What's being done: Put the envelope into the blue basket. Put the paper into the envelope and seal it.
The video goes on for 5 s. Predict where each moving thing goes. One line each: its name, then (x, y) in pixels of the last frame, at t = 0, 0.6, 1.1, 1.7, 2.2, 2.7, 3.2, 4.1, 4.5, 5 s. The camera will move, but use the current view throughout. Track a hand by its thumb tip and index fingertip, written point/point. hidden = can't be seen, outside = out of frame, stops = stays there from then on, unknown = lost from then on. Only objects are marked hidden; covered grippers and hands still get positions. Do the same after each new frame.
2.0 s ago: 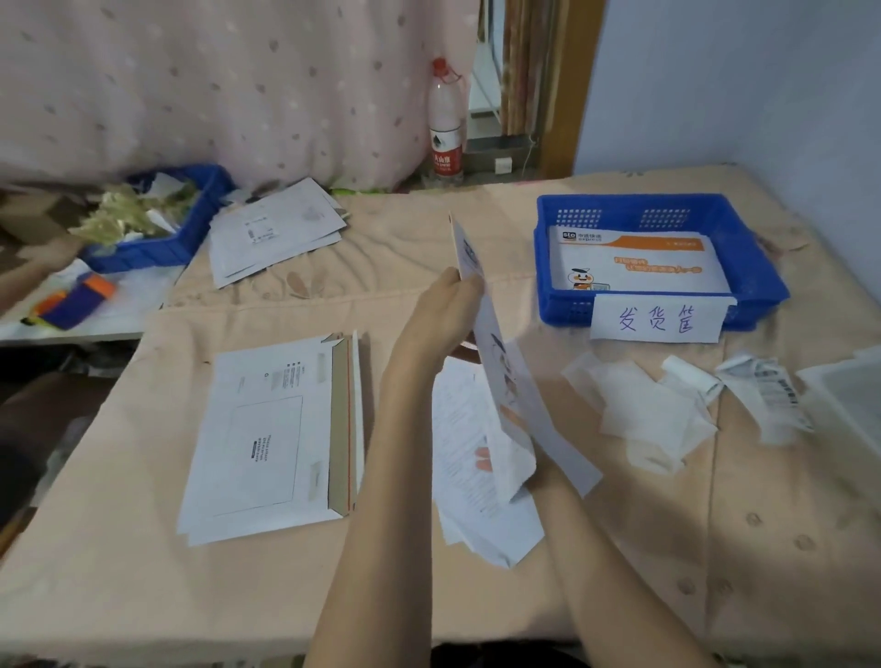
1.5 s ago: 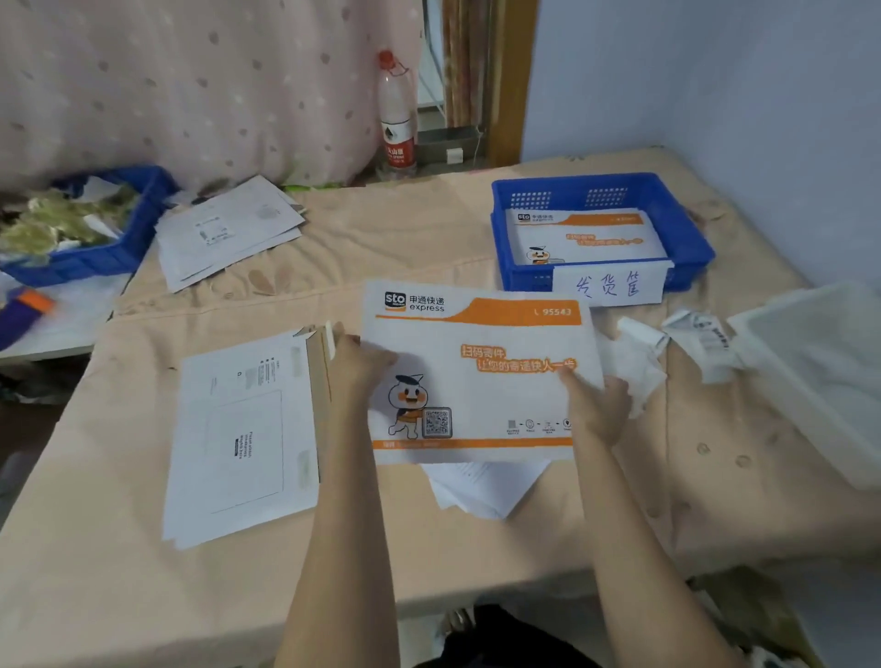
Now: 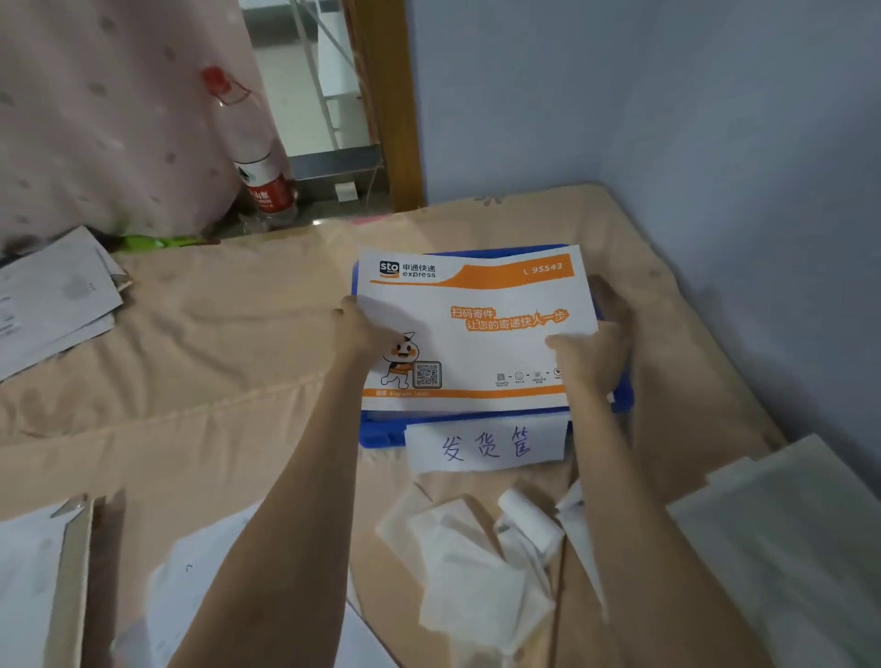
white and orange STO express envelope: (475, 331) (475, 351) (473, 352) (473, 348) stops
white cardboard envelope with brown flap: (34, 592) (34, 592) (34, 592) (34, 592) (34, 592) (34, 592) (34, 592) (77, 660) (99, 647) (106, 654)
left hand: (400, 338)/(358, 304) (406, 361)/(379, 320) (406, 366)/(392, 347) (423, 332)/(426, 326) (316, 423)/(326, 424) (100, 582)/(112, 573) outside outside outside/(25, 649) outside/(24, 661)
right hand: (541, 339)/(576, 332) (545, 364)/(576, 350) (543, 369)/(577, 351) (543, 345)/(553, 332) (447, 407)/(441, 405) (231, 525)/(216, 531) (56, 667)/(75, 645) outside/(83, 665) outside/(94, 659) outside/(97, 666)

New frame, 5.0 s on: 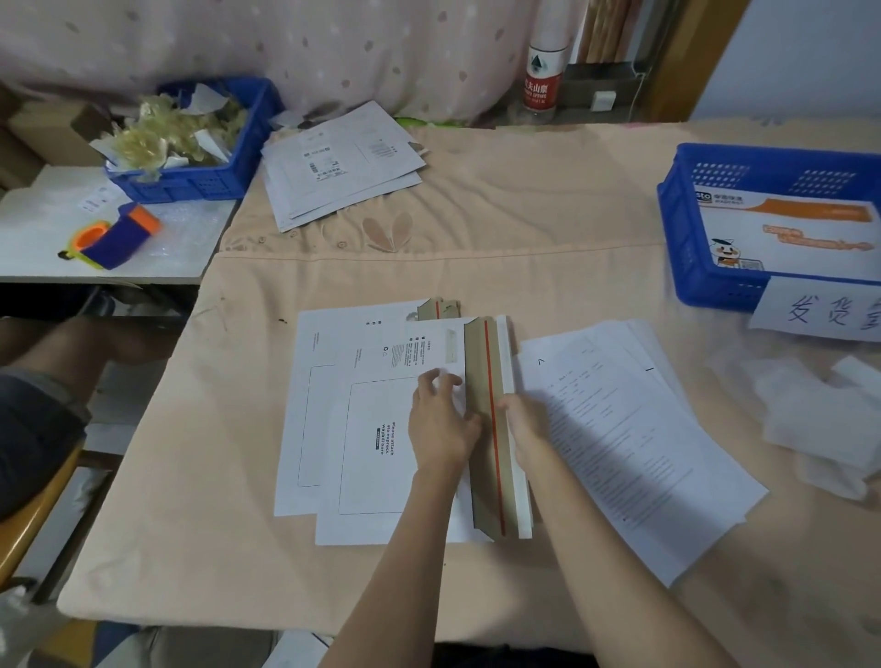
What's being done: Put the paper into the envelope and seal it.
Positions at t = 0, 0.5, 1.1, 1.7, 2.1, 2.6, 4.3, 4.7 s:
white cardboard envelope with brown flap: (420, 428) (416, 428) (424, 431) (418, 440) (433, 425) (444, 412) (439, 392) (470, 395)
left hand: (475, 411)/(459, 382) (461, 413)/(465, 393) (475, 413)/(468, 397) (473, 407)/(441, 371) (470, 418)/(454, 357) (472, 395)/(470, 344) (449, 390)/(469, 335) (481, 391)/(507, 344)
right hand: (502, 405)/(495, 405) (499, 403)/(491, 409) (502, 397)/(495, 404) (501, 402)/(500, 401) (518, 406)/(515, 408) (511, 368)/(504, 347) unknown

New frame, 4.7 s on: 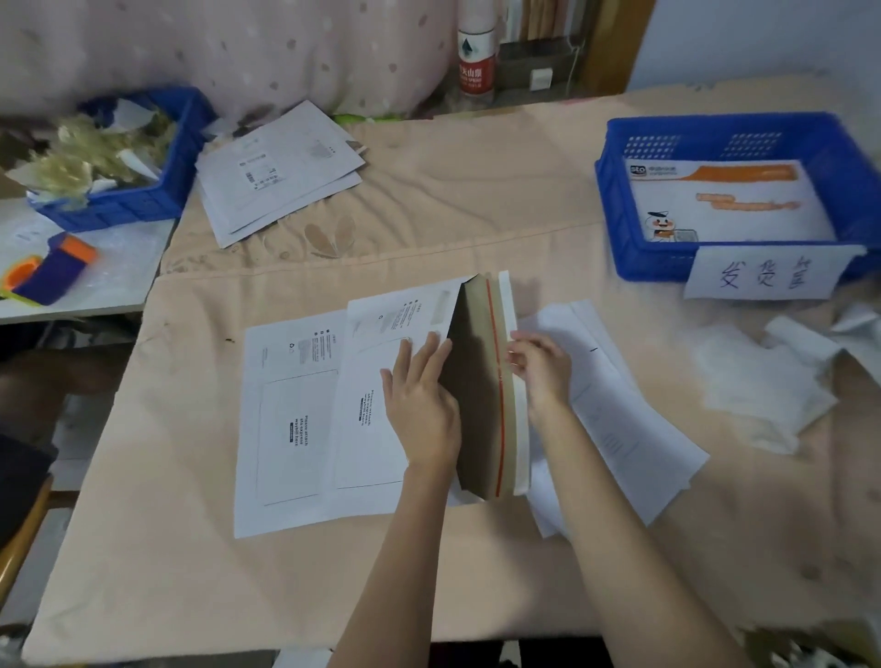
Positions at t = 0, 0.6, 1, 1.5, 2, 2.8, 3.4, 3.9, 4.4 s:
white cardboard envelope with brown flap: (424, 394) (456, 413) (441, 406) (417, 411) (415, 408) (439, 393) (441, 386) (451, 383) (448, 386)
printed paper sheet: (613, 420) (598, 444) (578, 369) (580, 337) (534, 377) (519, 365) (516, 362) (500, 369) (503, 374)
left hand: (420, 394)/(443, 344) (465, 403)/(486, 362) (451, 398)/(474, 354) (431, 403)/(451, 361) (435, 402)/(452, 358) (449, 384)/(467, 337) (456, 379)/(470, 325) (465, 370)/(477, 316) (468, 375)/(480, 321)
right hand: (515, 348)/(511, 336) (623, 413)/(628, 387) (643, 361)/(642, 368) (670, 342)/(666, 335) (620, 348)/(610, 347) (576, 350)/(575, 339) (560, 348)/(564, 335) (530, 382)/(525, 347) (531, 386)/(517, 343)

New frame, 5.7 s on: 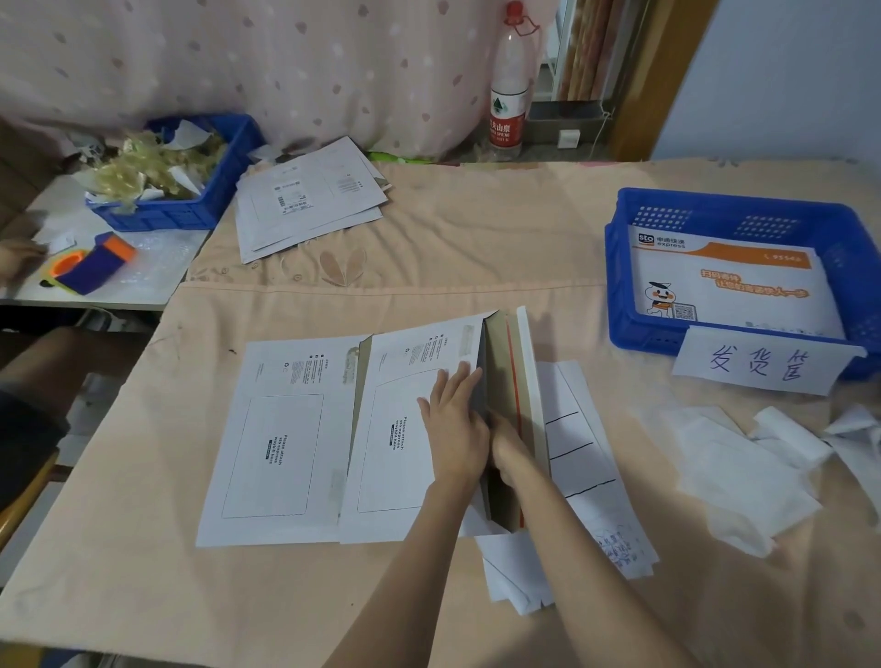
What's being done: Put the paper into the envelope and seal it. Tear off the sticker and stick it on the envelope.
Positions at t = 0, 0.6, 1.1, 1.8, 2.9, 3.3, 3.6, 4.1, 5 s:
white cardboard envelope with brown flap: (440, 424) (459, 424) (477, 406) (533, 422) (536, 434) (541, 438) (544, 431) (544, 440) (551, 459)
left hand: (461, 417)/(475, 368) (506, 390)/(499, 366) (477, 337)/(440, 283) (475, 381)/(429, 373) (475, 410)/(471, 389) (461, 401)/(465, 395) (562, 404)/(582, 378) (579, 428)/(594, 386) (767, 459)/(768, 447)
right hand: (478, 422)/(473, 421) (546, 429)/(537, 426) (566, 386)/(547, 362) (545, 379)/(543, 350) (486, 398)/(477, 372) (484, 396)/(476, 372) (602, 403)/(610, 374) (595, 411)/(601, 390) (849, 453)/(850, 431)

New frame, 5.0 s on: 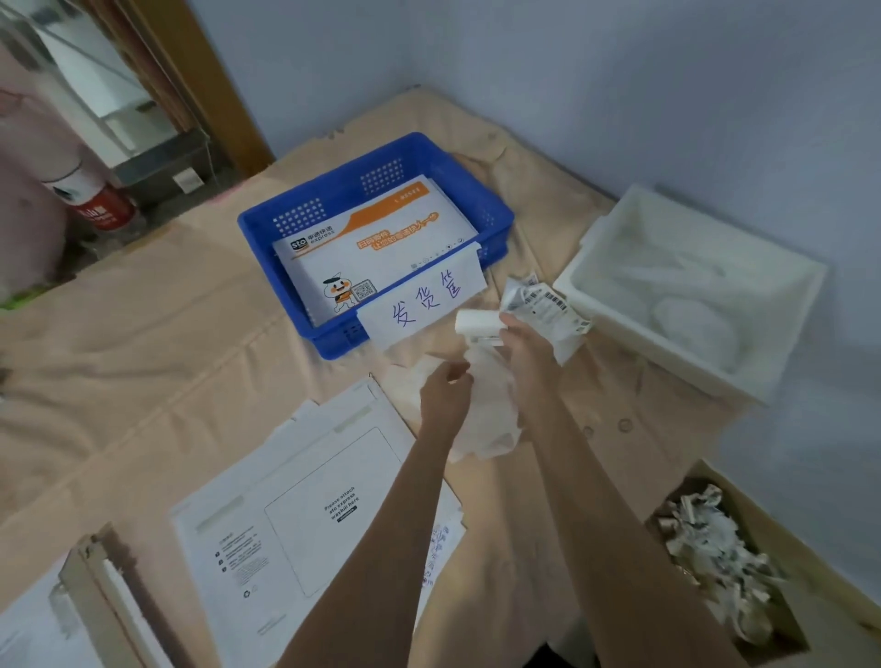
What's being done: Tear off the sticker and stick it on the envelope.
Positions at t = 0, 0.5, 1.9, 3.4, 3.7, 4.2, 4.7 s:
curled white sticker label: (480, 325) (460, 373) (396, 438) (384, 430) (374, 434) (359, 440) (357, 441)
left hand: (465, 377)/(465, 363) (473, 390)/(454, 377) (375, 433)/(377, 435) (357, 444)/(373, 447) (343, 448)/(353, 456) (341, 446)/(347, 458) (340, 454)/(342, 467)
right hand: (502, 334)/(495, 315) (467, 338)/(471, 337) (389, 439)/(385, 431) (386, 437)/(371, 451) (361, 449)/(355, 460) (351, 455)/(347, 458) (353, 455)/(356, 457)

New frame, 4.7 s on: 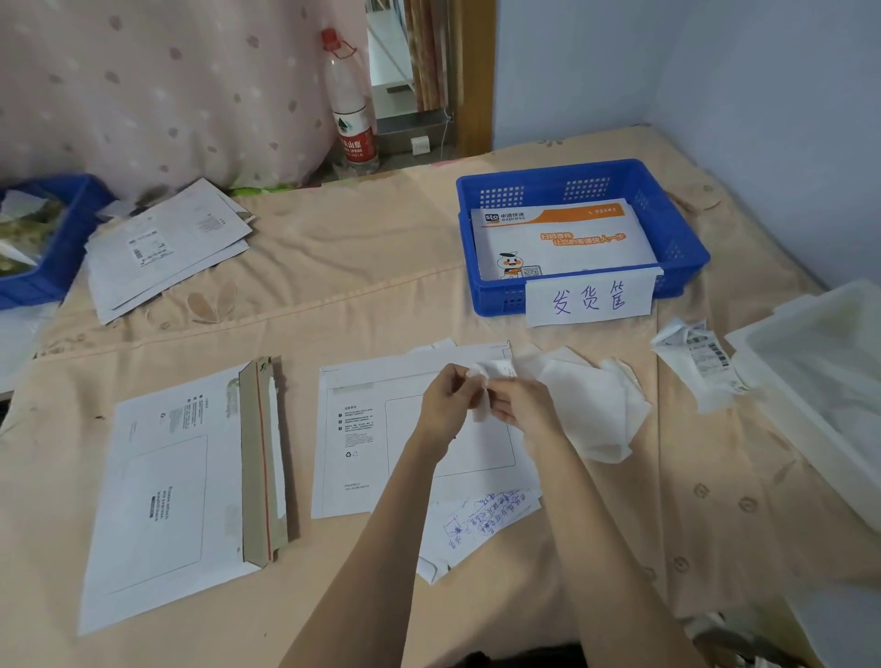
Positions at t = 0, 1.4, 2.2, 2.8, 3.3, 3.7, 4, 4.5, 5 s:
curled white sticker label: (486, 381) (562, 344) (580, 344) stops
barcode sticker label: (699, 361) (699, 361) (706, 360) (678, 394) (641, 394) (626, 383) (626, 386) (597, 413) (586, 428)
left hand: (477, 379)/(476, 388) (546, 361)/(553, 368) (681, 396)/(693, 374) (643, 392)/(638, 380) (602, 391)/(605, 400) (594, 394)/(598, 400) (590, 398)/(601, 402) (579, 394)/(583, 405) (595, 387)/(575, 397)
right hand: (486, 385)/(484, 391) (591, 356)/(574, 343) (718, 394)/(705, 377) (656, 408)/(658, 393) (608, 396)/(612, 392) (604, 397)/(606, 393) (596, 396)/(601, 393) (614, 409)/(601, 404) (595, 401)/(585, 411)

